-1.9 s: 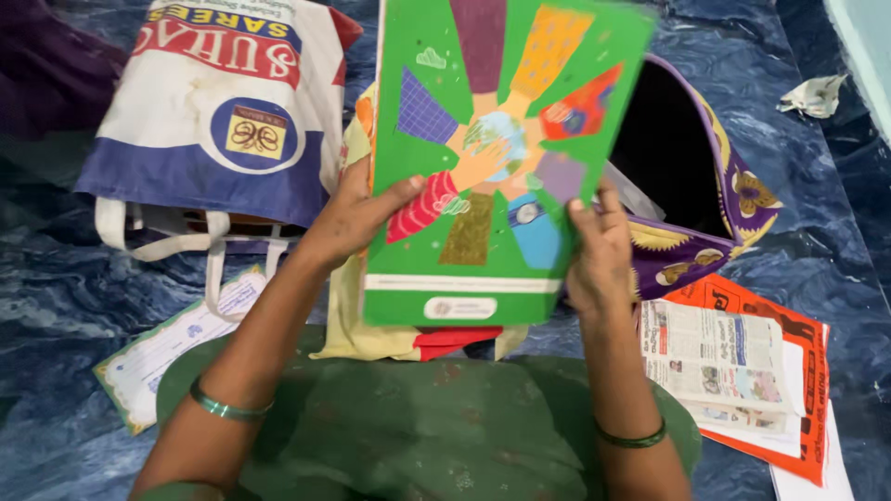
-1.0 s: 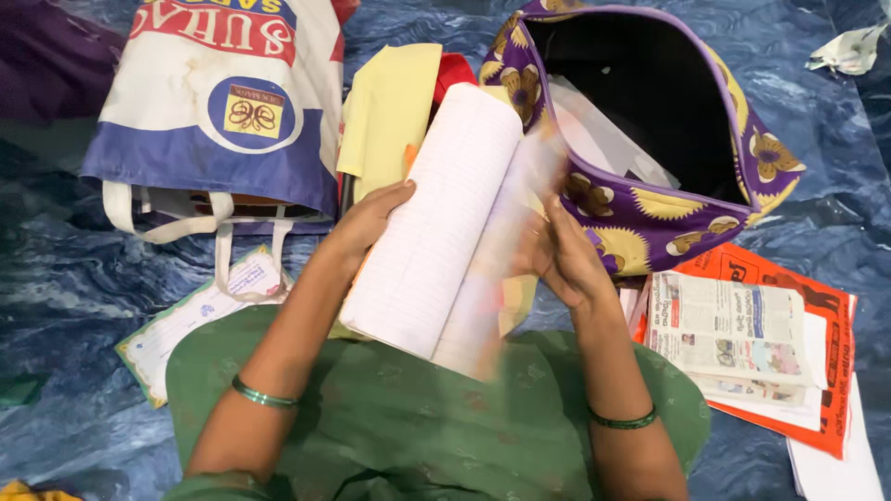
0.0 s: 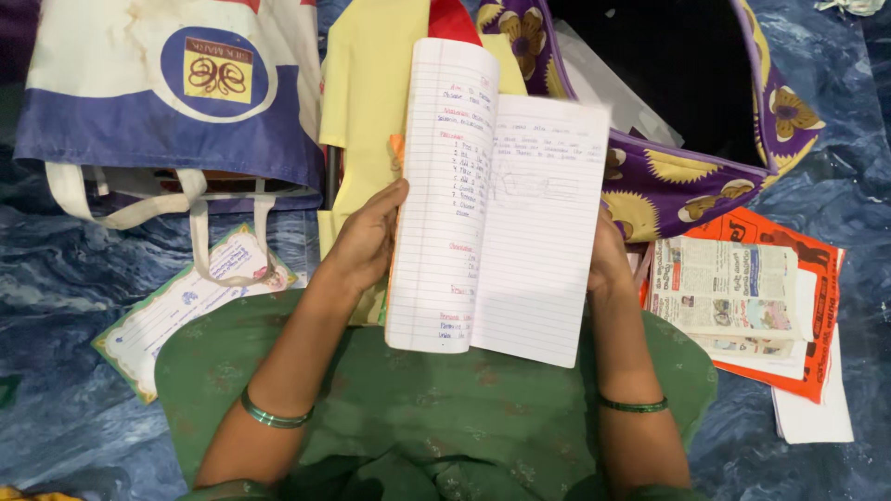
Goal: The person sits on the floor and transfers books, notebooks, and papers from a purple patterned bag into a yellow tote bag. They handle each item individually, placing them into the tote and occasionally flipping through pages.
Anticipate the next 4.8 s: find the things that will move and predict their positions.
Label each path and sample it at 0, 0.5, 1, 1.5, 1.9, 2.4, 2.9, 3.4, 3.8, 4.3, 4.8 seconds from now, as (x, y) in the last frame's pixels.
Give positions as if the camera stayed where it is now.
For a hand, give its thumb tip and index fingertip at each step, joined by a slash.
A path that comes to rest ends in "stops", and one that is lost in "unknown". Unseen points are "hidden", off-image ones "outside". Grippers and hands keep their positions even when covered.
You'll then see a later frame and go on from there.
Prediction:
green Save the Planet notebook: (494, 216) (503, 222) (506, 218) (496, 213) (496, 211) (502, 227) (517, 242) (510, 241) (496, 176) (474, 176) (461, 169)
yellow and red tote bag: (373, 125) (373, 125) (373, 125) (373, 125) (373, 125) (365, 150) (314, 150) (140, 119) (27, 153) (69, 167) (303, 181)
left hand: (404, 183)/(434, 179) (424, 191)/(452, 192) (426, 190)/(452, 193) (403, 181)/(434, 176) (398, 177)/(435, 175) (347, 149)/(331, 121) (328, 132)/(295, 73) (385, 208)/(373, 94) (356, 217)/(353, 92) (360, 207)/(339, 95) (332, 141)/(289, 73)
right hand: (581, 200)/(562, 197) (580, 198)/(558, 197) (580, 198)/(559, 196) (577, 197)/(553, 195) (584, 195)/(556, 198) (591, 210)/(574, 185) (569, 210)/(575, 173) (519, 166)/(520, 151) (545, 131)/(551, 108) (497, 111)/(509, 78) (509, 223)/(516, 171)

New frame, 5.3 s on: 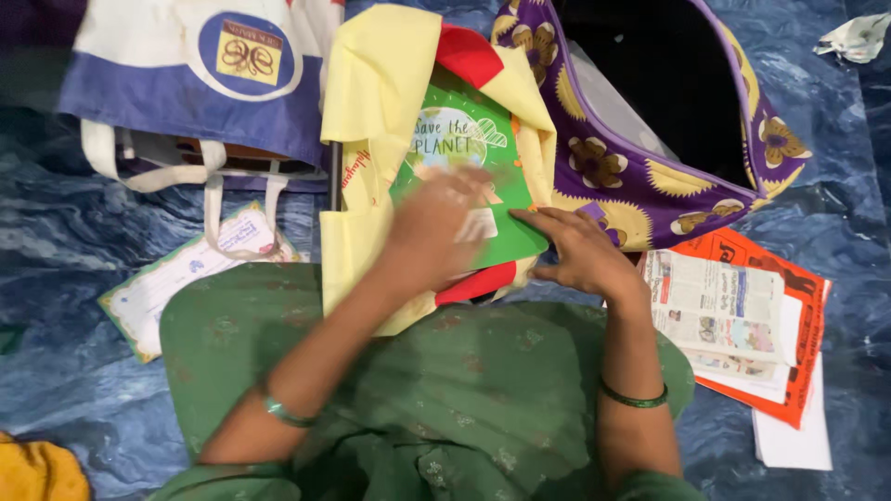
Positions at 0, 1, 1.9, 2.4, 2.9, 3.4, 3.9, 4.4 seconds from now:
green Save the Planet notebook: (466, 170) (460, 172) (442, 169) (428, 158) (434, 169) (440, 170) (465, 174) (471, 184)
yellow and red tote bag: (411, 174) (430, 170) (406, 170) (395, 178) (397, 179) (415, 172) (434, 183) (434, 183)
purple patterned zip bag: (647, 111) (647, 111) (647, 111) (647, 111) (647, 111) (647, 111) (664, 132) (639, 140)
left hand: (480, 229)/(481, 185) (487, 270)/(531, 242) (351, 241)/(305, 184) (331, 268)/(333, 211) (293, 243)/(249, 181) (474, 251)/(510, 227) (499, 263)/(529, 248) (558, 188)/(563, 178)
right hand: (531, 278)/(519, 213) (558, 260)/(543, 225) (449, 254)/(433, 213) (390, 269)/(364, 221) (511, 178)/(553, 130) (532, 181)/(547, 135) (631, 175)/(636, 148) (578, 198)/(579, 198)

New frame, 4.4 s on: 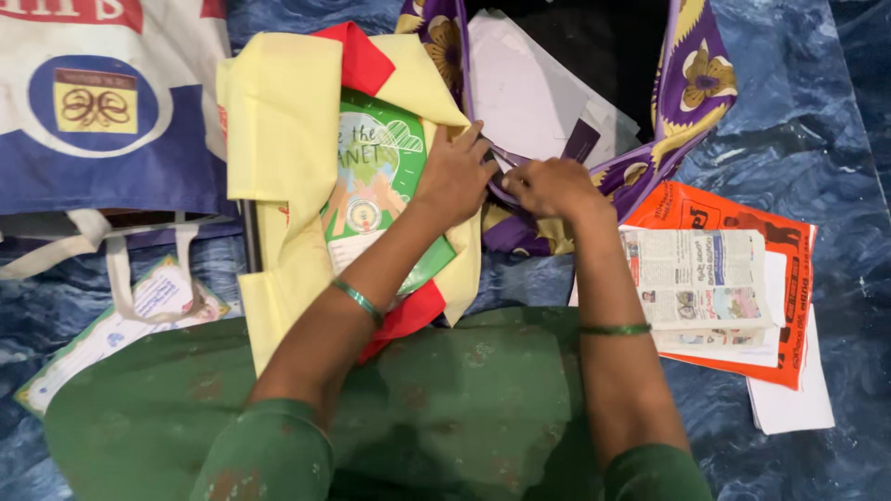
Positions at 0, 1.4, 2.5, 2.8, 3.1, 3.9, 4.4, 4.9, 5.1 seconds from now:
yellow and red tote bag: (341, 202) (341, 202) (341, 202) (320, 224) (311, 232) (292, 256) (289, 267) stops
purple patterned zip bag: (564, 111) (564, 107) (540, 116) stops
purple booklet with white sheets: (536, 104) (540, 109) (592, 129) (409, 118) (376, 180) (422, 235) (410, 249) (366, 227) (397, 212)
left hand: (483, 183)/(488, 169) (493, 196)/(498, 183) (343, 191)/(342, 143) (258, 209)/(203, 152) (267, 220)/(207, 163) (165, 197)/(124, 148) (172, 203)/(130, 149) stops
right hand: (511, 188)/(515, 185) (542, 143)/(526, 110) (606, 144)/(654, 88) (385, 229)/(398, 152) (364, 242)/(373, 173) (442, 209)/(467, 151) (424, 236)/(445, 200) (384, 213)/(398, 211) (437, 182)/(450, 188)

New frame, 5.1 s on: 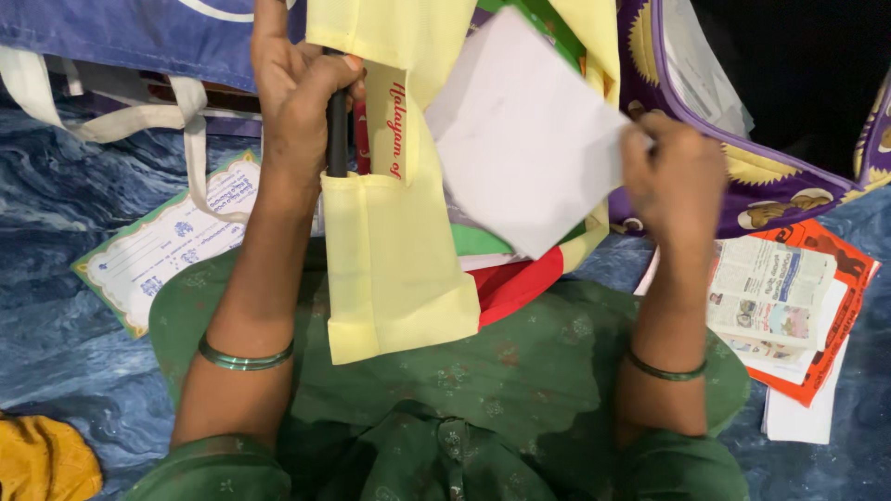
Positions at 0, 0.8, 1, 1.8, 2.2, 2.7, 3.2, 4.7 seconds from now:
yellow and red tote bag: (425, 174) (425, 172) (426, 158) (485, 120) stops
purple patterned zip bag: (759, 97) (759, 97) (759, 97) (759, 100) (786, 121) (778, 113) (776, 126) (855, 135)
purple booklet with white sheets: (522, 139) (482, 118) (509, 99) stops
left hand: (349, 62)/outside (344, 65)/outside (361, 62)/outside (625, 88)/(672, 36) (620, 148)/(650, 121) (624, 150)/(651, 124) (619, 155)/(636, 135) (608, 162)/(630, 138)
right hand: (633, 129)/(633, 137) (508, 170)/(524, 114) (583, 136)/(604, 89) (634, 165)/(623, 157) (638, 154)/(627, 144) (680, 143)/(670, 111) (611, 150)/(647, 87) (669, 118)/(677, 96)

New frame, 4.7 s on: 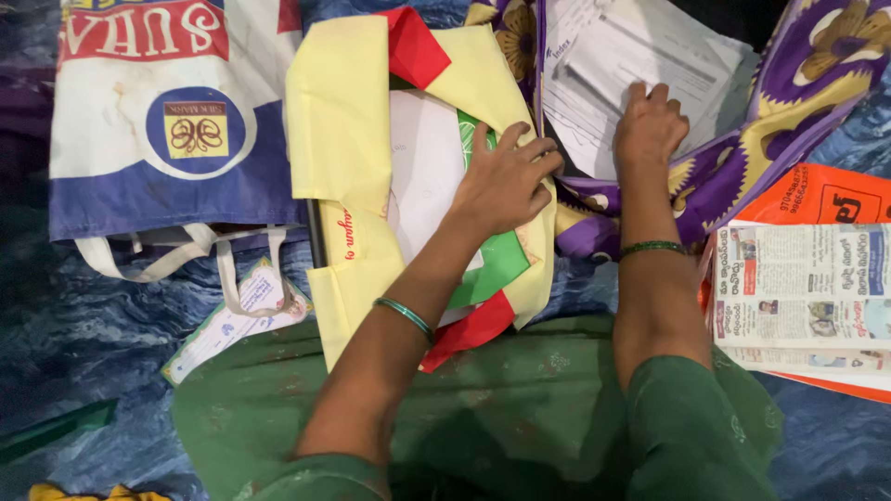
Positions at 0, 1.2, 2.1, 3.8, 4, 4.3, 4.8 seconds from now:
purple patterned zip bag: (668, 111) (327, 486) stops
stack of printed white papers: (640, 77) (520, 143) (522, 170) (93, 152) outside outside (390, 143)
orange plastic shopping bag: (821, 202) (821, 202) (864, 221) hidden hidden (385, 226) (401, 272)
folded newspaper: (805, 292) (805, 292) (849, 300) (839, 456) stops
left hand: (539, 192)/(553, 163) (481, 178)/(471, 151) (484, 192)/(474, 174) (98, 242)/(83, 222) outside outside (341, 160)/(320, 108)
right hand: (639, 116)/(639, 93) (617, 207)/(635, 143) (765, 257)/(767, 228) unknown

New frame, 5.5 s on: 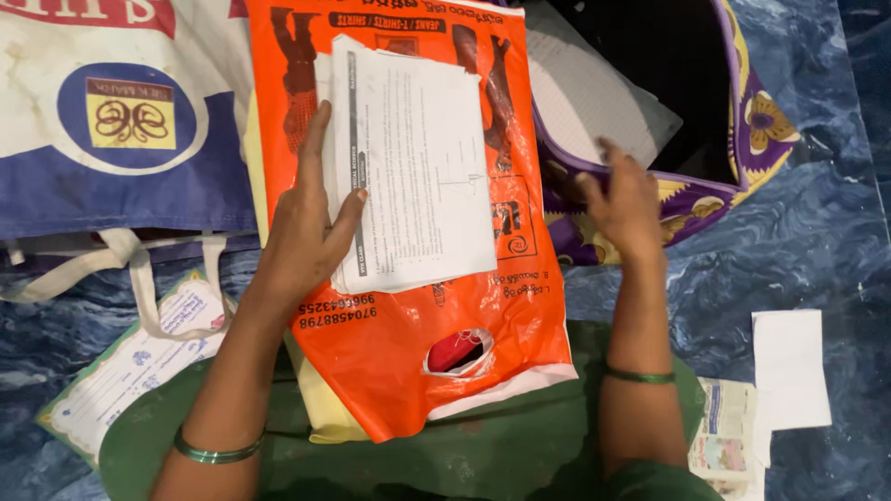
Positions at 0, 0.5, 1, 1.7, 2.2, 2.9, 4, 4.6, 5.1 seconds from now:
stack of printed white papers: (408, 164) (408, 164) (394, 141) (568, 111) (588, 111) (525, 364) (528, 284) (477, 284) hidden
orange plastic shopping bag: (425, 285) (425, 285) (425, 285) (393, 187) (400, 151) (442, 146) (476, 200) (416, 177) (394, 162)
left hand: (360, 192)/(321, 101) (353, 193)/(332, 120) (339, 196)/(282, 128) (465, 329)/(503, 269) (481, 320)/(487, 252) (469, 195)/(430, 144) (424, 248)/(451, 199) (423, 296)/(459, 250) (416, 321)/(451, 279)
right hand: (580, 175)/(595, 141) (557, 208)/(547, 190) (556, 210)/(544, 156) (596, 174)/(600, 152) (627, 181)/(608, 152) (616, 335)/(584, 304) (610, 300)/(590, 270) (476, 285)/(480, 243) (435, 244)/(440, 203)

